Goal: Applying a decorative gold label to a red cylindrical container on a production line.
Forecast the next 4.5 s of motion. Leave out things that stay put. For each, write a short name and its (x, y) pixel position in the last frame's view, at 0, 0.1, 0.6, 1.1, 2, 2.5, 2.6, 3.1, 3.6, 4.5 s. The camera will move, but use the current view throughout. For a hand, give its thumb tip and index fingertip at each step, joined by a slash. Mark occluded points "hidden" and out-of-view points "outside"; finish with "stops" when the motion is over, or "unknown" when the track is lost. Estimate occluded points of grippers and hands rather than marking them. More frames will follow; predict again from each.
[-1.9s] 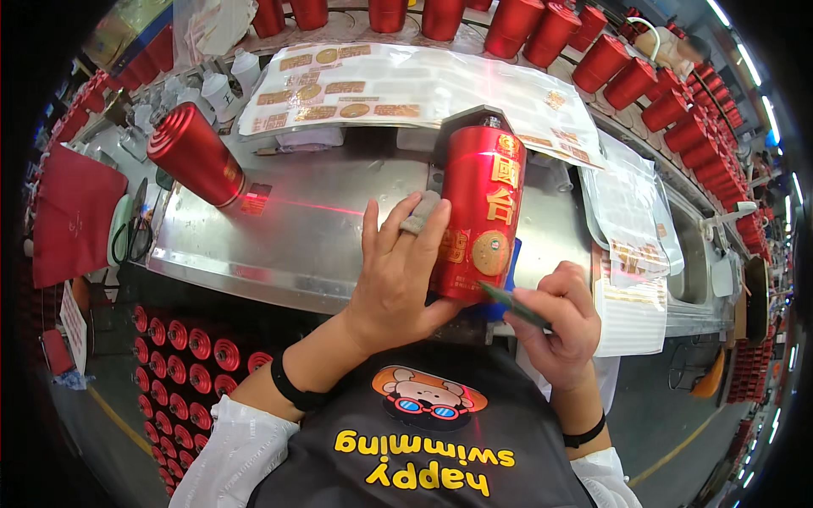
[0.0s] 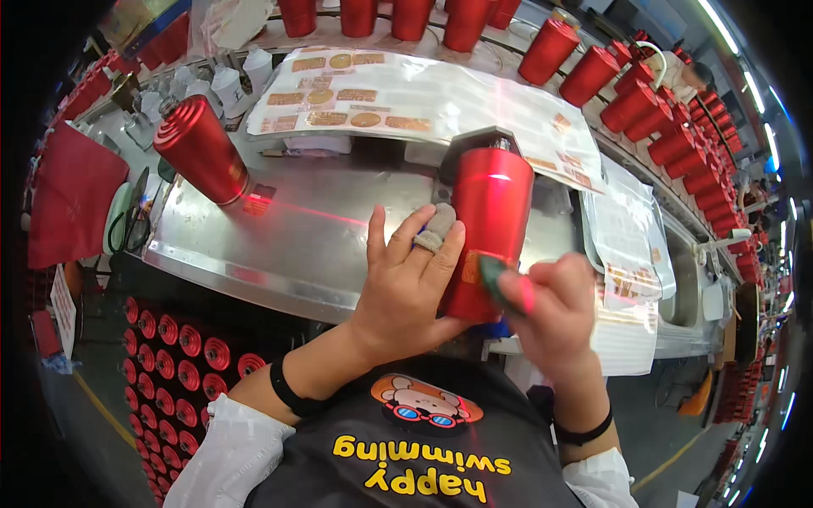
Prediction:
red bottle with gold lettering: (489, 231) (489, 230) (486, 231) (482, 231) (476, 228) (473, 213) (475, 224) (470, 226) (457, 219) (489, 239)
dark green scraper: (497, 283) (486, 339) (517, 296) (512, 298) (502, 310) (595, 312) hidden hidden hidden hidden
thin gold label strip: hidden hidden hidden hidden hidden hidden hidden (615, 320) (604, 317) (502, 333)
left hand: (470, 311)/(460, 222) (469, 311)/(459, 222) (469, 316)/(447, 220) (461, 312)/(448, 237) (432, 316)/(454, 283) (459, 313)/(493, 299) (457, 309)/(486, 281) (436, 307)/(440, 255) (427, 294)/(414, 229) (462, 325)/(471, 261)
right hand: (489, 326)/(492, 303) (481, 352)/(483, 326) (525, 282)/(527, 276) (518, 279)/(515, 279) (507, 298)/(504, 302) (585, 330)/(579, 311) (613, 343)/(614, 319) (624, 333)/(626, 319) (612, 330)/(615, 320) (538, 349)/(546, 345)

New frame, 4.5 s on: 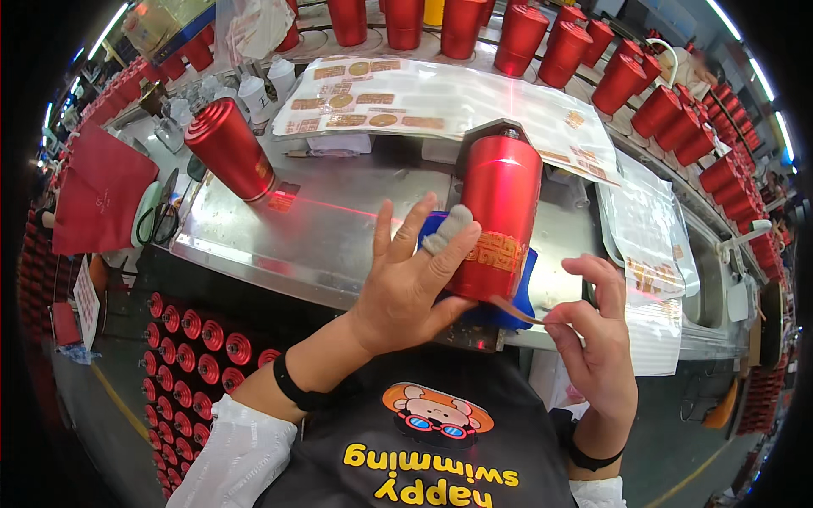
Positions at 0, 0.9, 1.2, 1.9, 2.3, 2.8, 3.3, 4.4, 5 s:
red bottle with gold lettering: (495, 216) (490, 210) (489, 209) (489, 207) (487, 205) (483, 204) (484, 197) stops
thin gold label strip: (513, 310) (485, 290) (495, 290) (500, 291) (501, 290) (494, 287) stops
left hand: (472, 302)/(476, 230) (453, 278)/(437, 268) (462, 279)/(442, 252) (473, 278)/(442, 242) (478, 280)/(443, 233) (462, 272)/(437, 231) (453, 306)/(455, 299) (458, 306)/(470, 301) (451, 309)/(465, 304)
right hand: (552, 327)/(559, 320) (522, 297)/(530, 296) (531, 294)/(537, 297) (537, 297)/(542, 298) (535, 295)/(541, 296) (531, 291)/(536, 293) (525, 297)/(532, 296) stops

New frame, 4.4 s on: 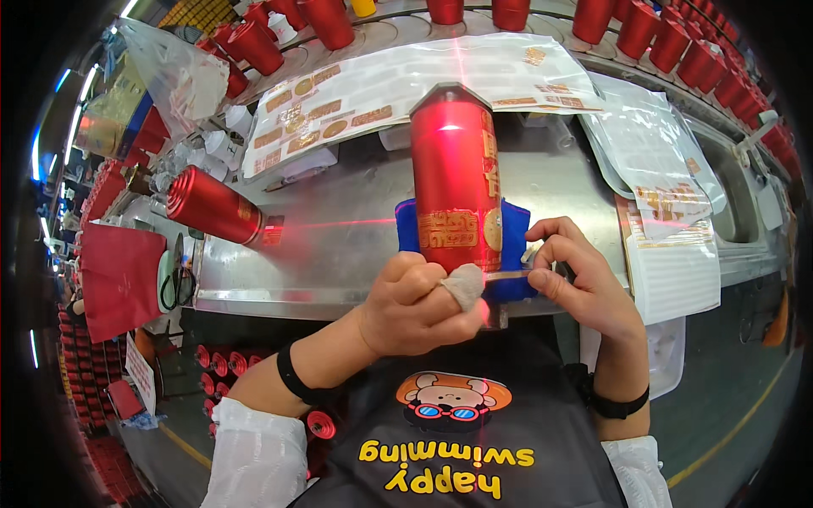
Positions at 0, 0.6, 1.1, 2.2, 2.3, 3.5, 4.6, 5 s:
red bottle with gold lettering: (457, 185) (461, 190) (465, 192) (468, 196) stops
left hand: (468, 308)/(475, 308) (461, 313)/(470, 312) (464, 316)/(472, 314) (465, 317)/(476, 318) (464, 316)/(474, 317) (467, 314)/(473, 317) (473, 322)/(484, 326) (477, 321)/(490, 323)
right hand: (531, 279)/(544, 276) (537, 279)/(546, 282) (537, 284)/(546, 283) (534, 291)/(544, 291) (533, 291)/(543, 291) (526, 288)/(539, 290) (521, 288)/(532, 291) (519, 289)/(531, 290)

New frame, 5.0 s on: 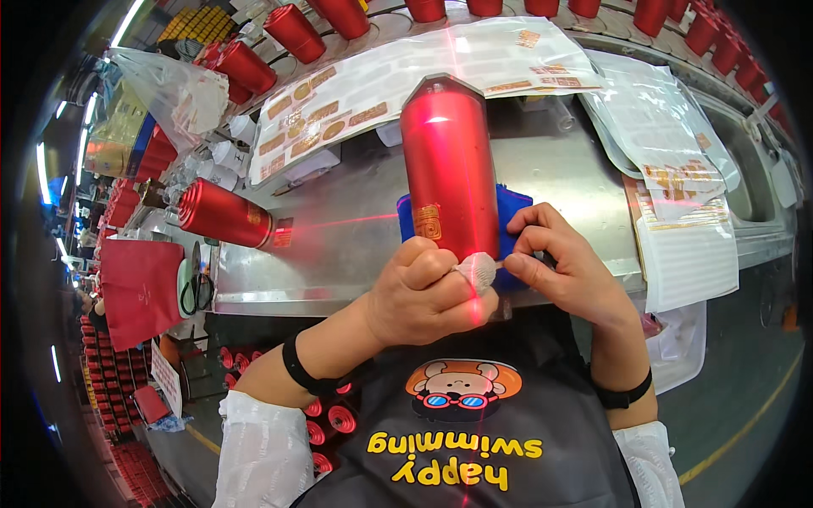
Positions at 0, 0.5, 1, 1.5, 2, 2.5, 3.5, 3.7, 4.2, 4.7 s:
dark green scraper: hidden hidden hidden hidden (536, 291) (519, 293) (527, 294) (522, 294) (542, 288) (482, 285)
thin gold label strip: (497, 265) (492, 266) (487, 266) (481, 267) (479, 269) (446, 272) (471, 269) (481, 268) (473, 267) (464, 268)
left hand: (470, 302)/(478, 302) (474, 300)/(481, 300) (471, 302)/(479, 298) (458, 295)/(468, 297) (456, 265)/(437, 241) (469, 266)/(442, 233) (447, 281)/(441, 270) (455, 293)/(465, 299) (452, 285)/(453, 264) (449, 280)/(446, 218)
right hand: (508, 267)/(522, 268) (504, 267)/(517, 266) (501, 267)/(515, 265) (505, 266)/(511, 256) (536, 273)/(519, 242) (520, 278)/(503, 250) (528, 276)/(514, 249) (527, 277)/(513, 250) (542, 271)/(534, 251) (504, 303)/(499, 286)

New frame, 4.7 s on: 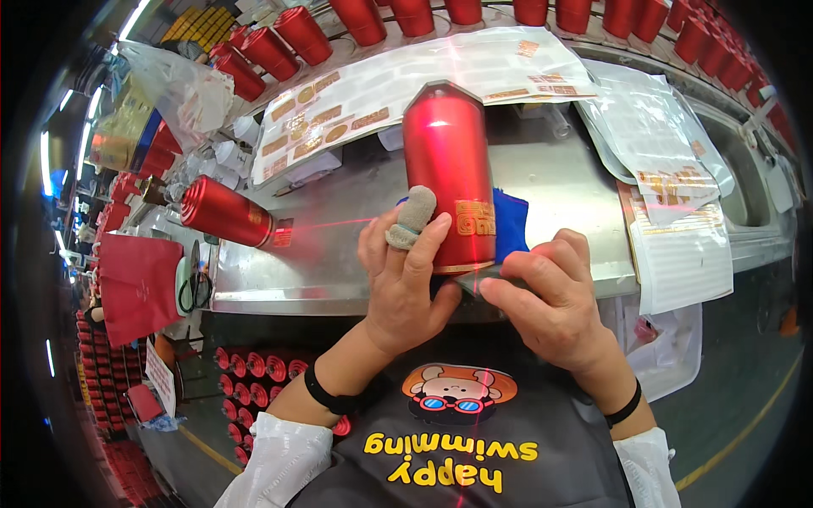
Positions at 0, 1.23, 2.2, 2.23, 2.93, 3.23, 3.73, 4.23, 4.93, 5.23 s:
red bottle with gold lettering: (448, 182) (449, 182) (449, 181) (447, 182) (446, 187) (450, 191) (436, 207) (436, 204) (435, 206) (445, 201)
dark green scraper: (480, 283) (481, 282) (482, 280) (481, 281) (629, 225) hidden hidden hidden hidden hidden
thin gold label strip: (462, 268) (453, 269) (451, 269) (449, 270) (450, 274) (453, 285) (444, 310) (444, 307) (442, 303) (449, 297)
small square gold decal: hidden hidden hidden hidden (701, 143) (701, 143) (704, 146) (706, 142) (710, 129) (714, 105)
left hand: (448, 280)/(447, 218) (451, 275)/(418, 214) (458, 271)/(427, 204) (453, 276)/(417, 209) (441, 265)/(401, 205) (442, 271)/(403, 210) (434, 295)/(384, 230) (435, 294)/(385, 228) (434, 293)/(385, 229) (443, 285)/(399, 221)
right hand: (501, 302)/(496, 285) (502, 297)/(494, 286) (510, 294)/(499, 282) (509, 294)/(498, 283) (631, 233)/(629, 194) (718, 174)/(708, 161) (710, 159)/(717, 162) (714, 152)/(719, 155) (716, 138)/(722, 144) (718, 117)/(724, 121)

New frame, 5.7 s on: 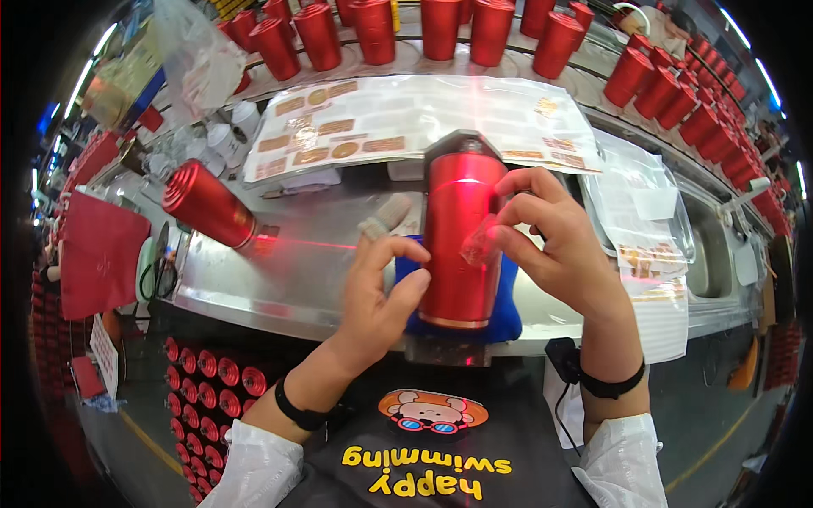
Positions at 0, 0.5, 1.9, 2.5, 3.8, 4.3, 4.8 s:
red bottle with gold lettering: (461, 239) (460, 237) (456, 231) (456, 231) (456, 231) (456, 231) (451, 226)
thin gold label strip: (453, 323) (455, 321) (453, 312) (453, 312) (453, 312) (453, 312) (442, 298)
small square gold decal: (479, 245) (463, 240) (471, 237) (469, 238) (489, 88) (477, 94) (453, 209)
left hand: (417, 278)/(420, 256) (452, 244)/(437, 209) (441, 250)/(446, 244) (443, 254)/(446, 247) (421, 236)/(416, 240) (410, 230)/(405, 209) (453, 203)/(422, 166)
right hand: (497, 238)/(507, 232) (482, 228)/(494, 223) (482, 230)/(495, 225) (481, 234)/(495, 225) (494, 86)/(506, 86) (499, 97)/(508, 92) (469, 197)/(482, 187)

